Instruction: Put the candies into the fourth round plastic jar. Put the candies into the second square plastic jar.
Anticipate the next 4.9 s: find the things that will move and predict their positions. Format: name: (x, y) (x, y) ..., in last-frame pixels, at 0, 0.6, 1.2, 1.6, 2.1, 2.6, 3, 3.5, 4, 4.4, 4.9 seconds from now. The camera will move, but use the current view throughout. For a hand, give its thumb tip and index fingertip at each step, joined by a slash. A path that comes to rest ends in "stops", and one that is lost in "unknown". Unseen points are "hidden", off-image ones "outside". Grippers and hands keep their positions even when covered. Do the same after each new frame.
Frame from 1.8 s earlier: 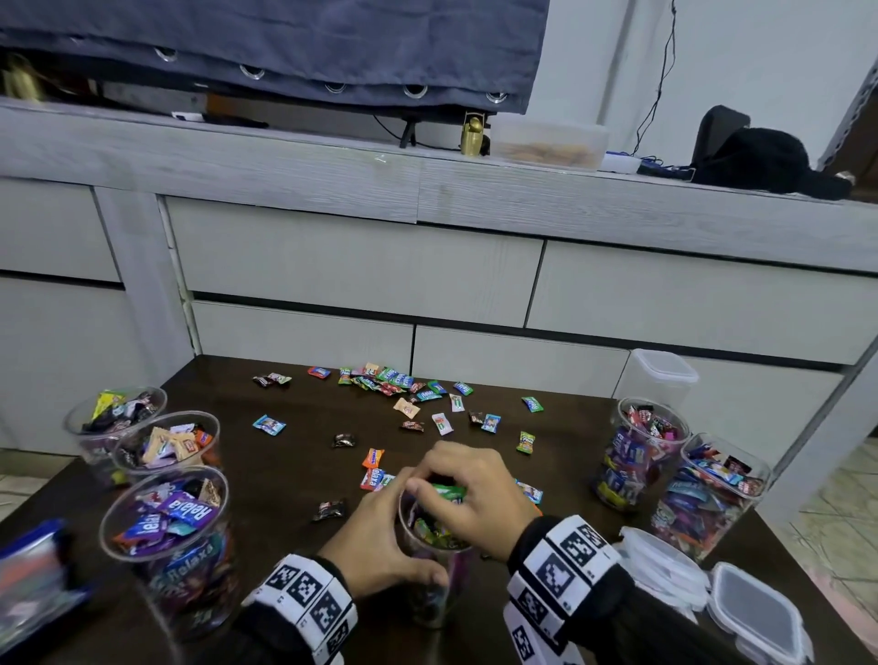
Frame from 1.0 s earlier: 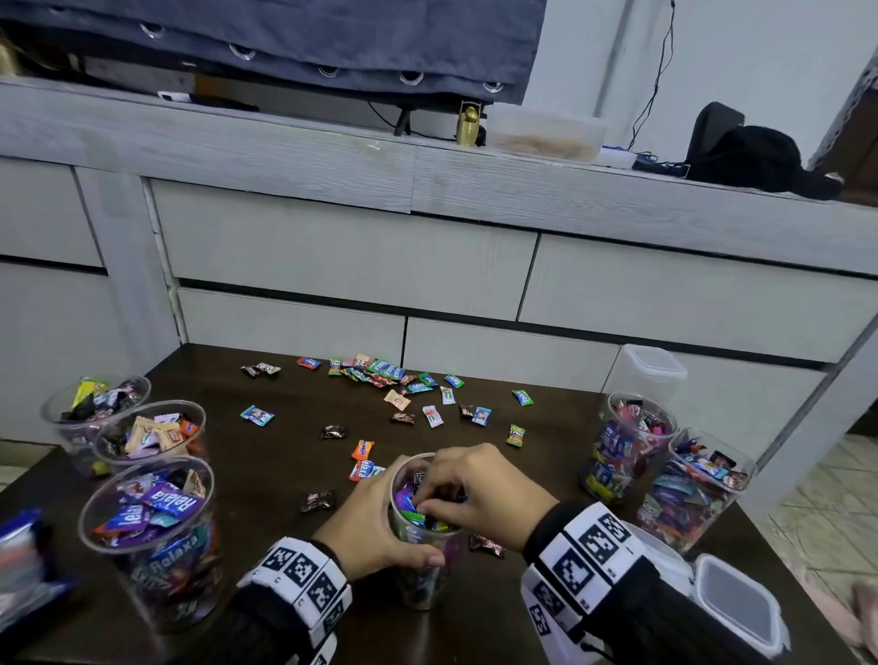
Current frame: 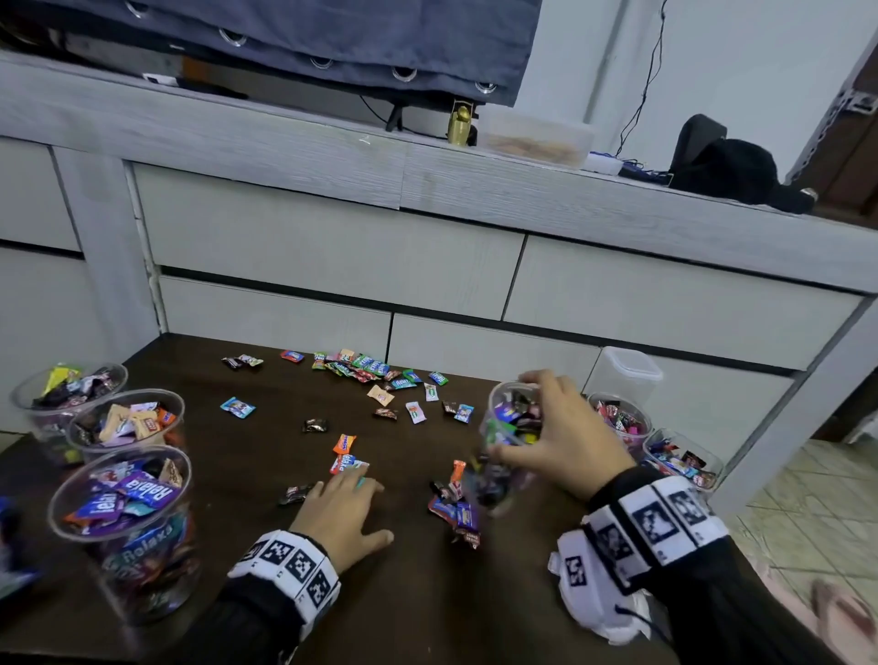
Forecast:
round clear plastic jar of candies: (505, 447) (557, 475) (576, 453) stops
tall square clear plastic jar: (619, 380) (619, 380) (619, 380) (619, 380) (612, 373) (580, 311) (432, 462) (397, 502) (401, 509) (404, 504) (409, 500)
square clip-on plastic lid: (632, 363) (632, 363) (632, 363) (632, 363) (618, 347) (601, 264) (443, 400) (405, 458) (412, 466) (416, 464) (418, 462)
left hand: (397, 531)/(389, 478) (396, 532)/(381, 480) (416, 487)/(404, 457) (430, 484)/(413, 442) (430, 485)/(412, 442) (434, 451)/(413, 418) (416, 481)/(415, 390) (413, 518)/(398, 423) (418, 530)/(416, 447) (423, 527)/(419, 439) (439, 519)/(425, 436)
right hand: (487, 450)/(516, 379) (542, 465)/(562, 406) (617, 337)/(648, 322) (609, 366)/(647, 345) (608, 369)/(627, 340) (590, 294)/(595, 255) (454, 445)/(432, 375) (430, 506)/(397, 429) (392, 408)/(401, 430) (403, 392)/(415, 421) (426, 403)/(440, 439)

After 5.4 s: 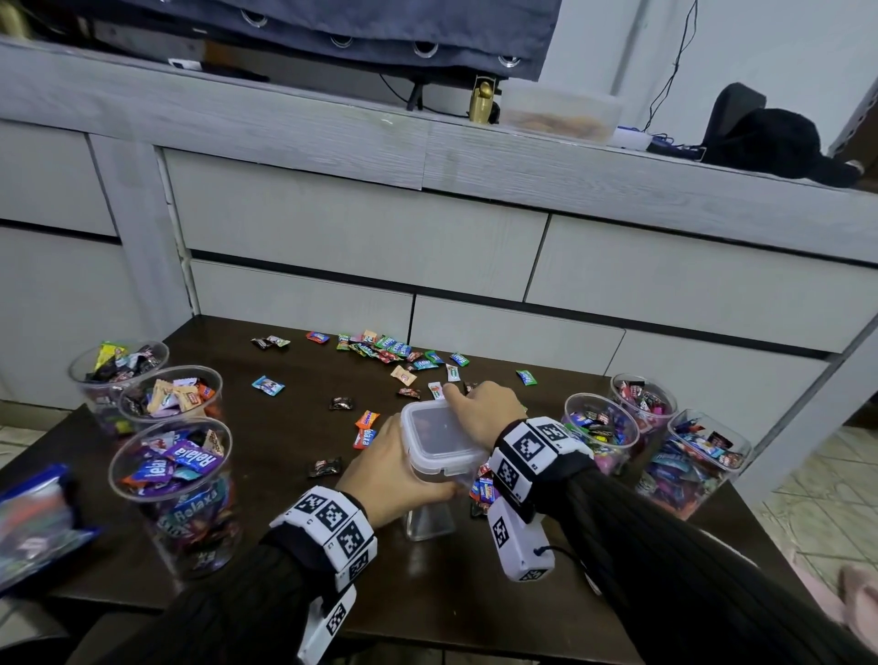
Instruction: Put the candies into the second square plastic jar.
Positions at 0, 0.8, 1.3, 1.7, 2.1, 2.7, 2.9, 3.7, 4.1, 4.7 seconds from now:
square clip-on plastic lid: (442, 437) (438, 445) (446, 437) (444, 440) (438, 411) (439, 407) (442, 407) (450, 424) (731, 386) (717, 551)
left hand: (462, 490)/(440, 408) (449, 507)/(436, 424) (483, 490)/(433, 417) (461, 498)/(442, 419) (452, 464)/(451, 414) (456, 457)/(455, 409) (463, 456)/(462, 413) (455, 498)/(452, 414) (450, 506)/(439, 438) (453, 507)/(441, 438)
right hand: (450, 382)/(465, 418) (422, 367)/(452, 408) (454, 384)/(472, 417) (445, 384)/(464, 394) (442, 455)/(437, 411) (437, 445)/(433, 398) (445, 431)/(439, 399) (432, 446)/(436, 398) (703, 391)/(727, 352) (691, 543)/(730, 538)

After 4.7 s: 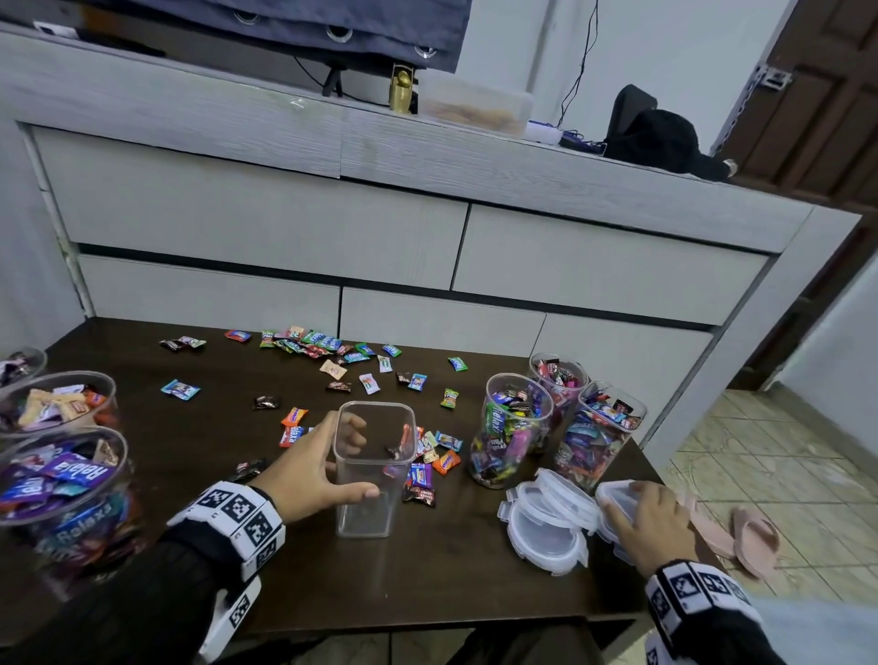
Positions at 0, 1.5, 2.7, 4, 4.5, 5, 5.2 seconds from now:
square clip-on plastic lid: (624, 505) (642, 519) stops
handful of orange and blue wrapped candies: (294, 428) (311, 438) (331, 430) (370, 357) (389, 414) (380, 429) (347, 502)
handful of assorted wrapped candies: (431, 458) (401, 423) (352, 428) (416, 372) (423, 381) (423, 381) (425, 372)
left hand: (378, 492)/(367, 426) (338, 450)/(296, 400) (341, 450)/(340, 408) (377, 359)/(374, 363) (389, 416)/(375, 417) (390, 442)/(389, 420) (383, 445)/(386, 422)
right hand: (603, 500)/(634, 492) (378, 451)/(408, 412) (348, 443)/(355, 412) (403, 355)/(405, 368) (412, 363)/(416, 378) (408, 362)/(412, 373) (413, 351)/(416, 361)

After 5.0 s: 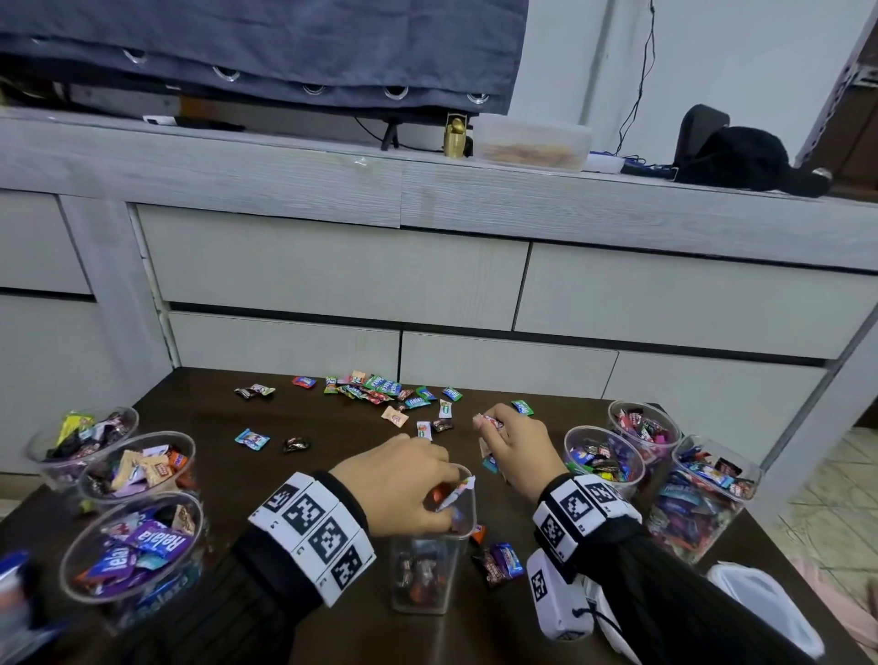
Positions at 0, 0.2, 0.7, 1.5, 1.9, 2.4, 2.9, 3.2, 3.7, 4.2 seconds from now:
handful of orange and blue wrapped candies: (450, 496) (418, 582) (418, 582) hidden hidden hidden hidden hidden hidden hidden
handful of assorted wrapped candies: (490, 435) (492, 425) (427, 442) (423, 572) stops
handful of red and mixed wrapped candies: (357, 385) (357, 385) (357, 385) (357, 385) (357, 385) (357, 385) (357, 385) (362, 382) (401, 395) (408, 433)
handful of green and mixed wrapped candies: (418, 399) (418, 399) (418, 399) (418, 399) (418, 399) (418, 399) (418, 399) (419, 396) (409, 401) (417, 443)
left hand: (461, 510)/(458, 483) (454, 514)/(455, 485) (450, 541)/(445, 444) (381, 441)/(384, 440) (375, 508)/(365, 489) (310, 401)/(266, 407) (313, 371)/(278, 374) (362, 380)/(329, 375) (405, 415)/(396, 390) (411, 457)/(410, 426)
right hand: (475, 416)/(479, 427) (480, 405)/(483, 415) (421, 423)/(417, 438) (484, 468)/(492, 437) (452, 525)/(465, 502) (475, 417)/(509, 409) (452, 395)/(485, 393) (414, 408)/(436, 384) (399, 425)/(406, 388) (400, 478)/(413, 430)

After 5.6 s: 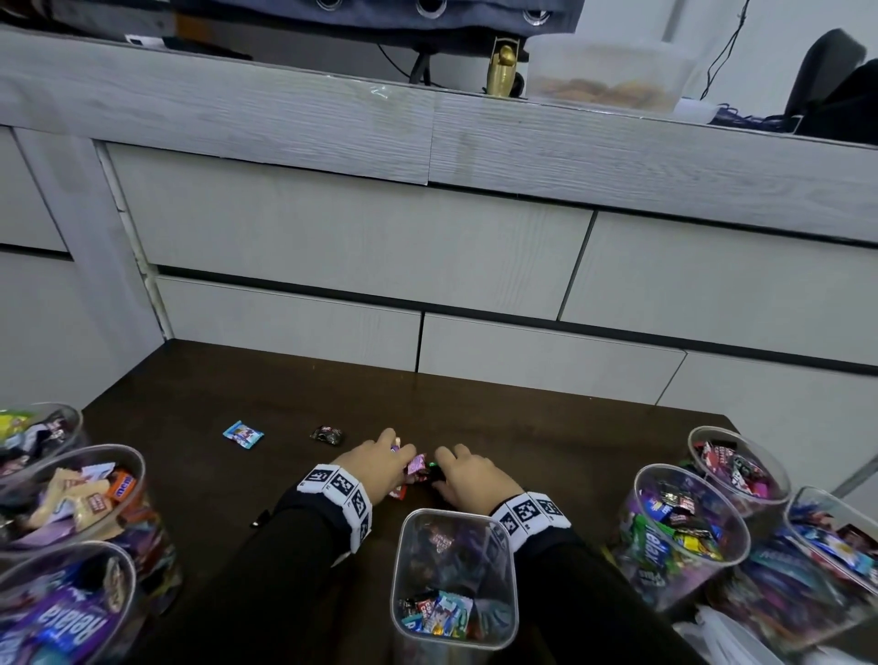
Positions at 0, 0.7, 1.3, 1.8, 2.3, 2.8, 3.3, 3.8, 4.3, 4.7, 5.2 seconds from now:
handful of red and mixed wrapped candies: (409, 466) (419, 360) (484, 488) (484, 516) (484, 546) (477, 552) (470, 574) outside outside outside hidden
handful of green and mixed wrapped candies: (434, 470) (489, 423) (521, 424) (523, 419) (526, 424) (524, 420) (524, 418) (506, 421) (446, 524) (457, 551) (431, 593)
left hand: (407, 474)/(408, 452) (430, 362)/(425, 360) (505, 487)/(504, 490) (508, 510)/(493, 518) (500, 556)/(473, 556) (489, 582)/(490, 528) (474, 572)/(508, 537) (509, 606)/(471, 467) outside/(447, 450) outside/(448, 453) (409, 499)/(426, 449)
right hand: (434, 482)/(440, 460) (478, 416)/(487, 412) (507, 411)/(514, 408) (510, 408)/(520, 410) (514, 407)/(526, 415) (511, 406)/(526, 415) (508, 404)/(524, 415) (489, 405)/(507, 421) (422, 532)/(423, 515) (427, 557)/(420, 552) (495, 469)/(483, 484)

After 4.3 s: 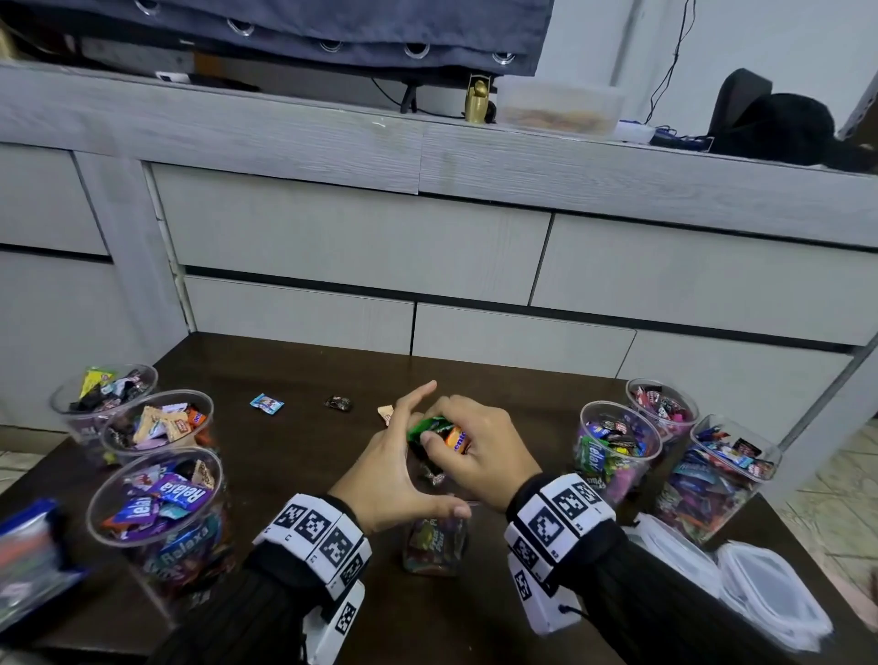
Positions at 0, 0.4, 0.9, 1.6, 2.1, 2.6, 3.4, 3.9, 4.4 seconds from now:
handful of green and mixed wrapped candies: (440, 439) (449, 460) (430, 491) stops
light blue wrapped candy: (266, 403) (266, 403) (266, 403) (266, 403) (282, 390) hidden hidden hidden hidden
left hand: (470, 513)/(439, 380) (471, 513)/(440, 382) (415, 403)/(424, 386) (399, 446)/(403, 434) (326, 396)/(287, 399) (410, 449)/(408, 409) unknown
right hand: (423, 433)/(423, 427) (427, 451)/(422, 452) (474, 388)/(465, 398) (426, 471)/(444, 429) (439, 462)/(472, 420) (427, 464)/(435, 413) unknown

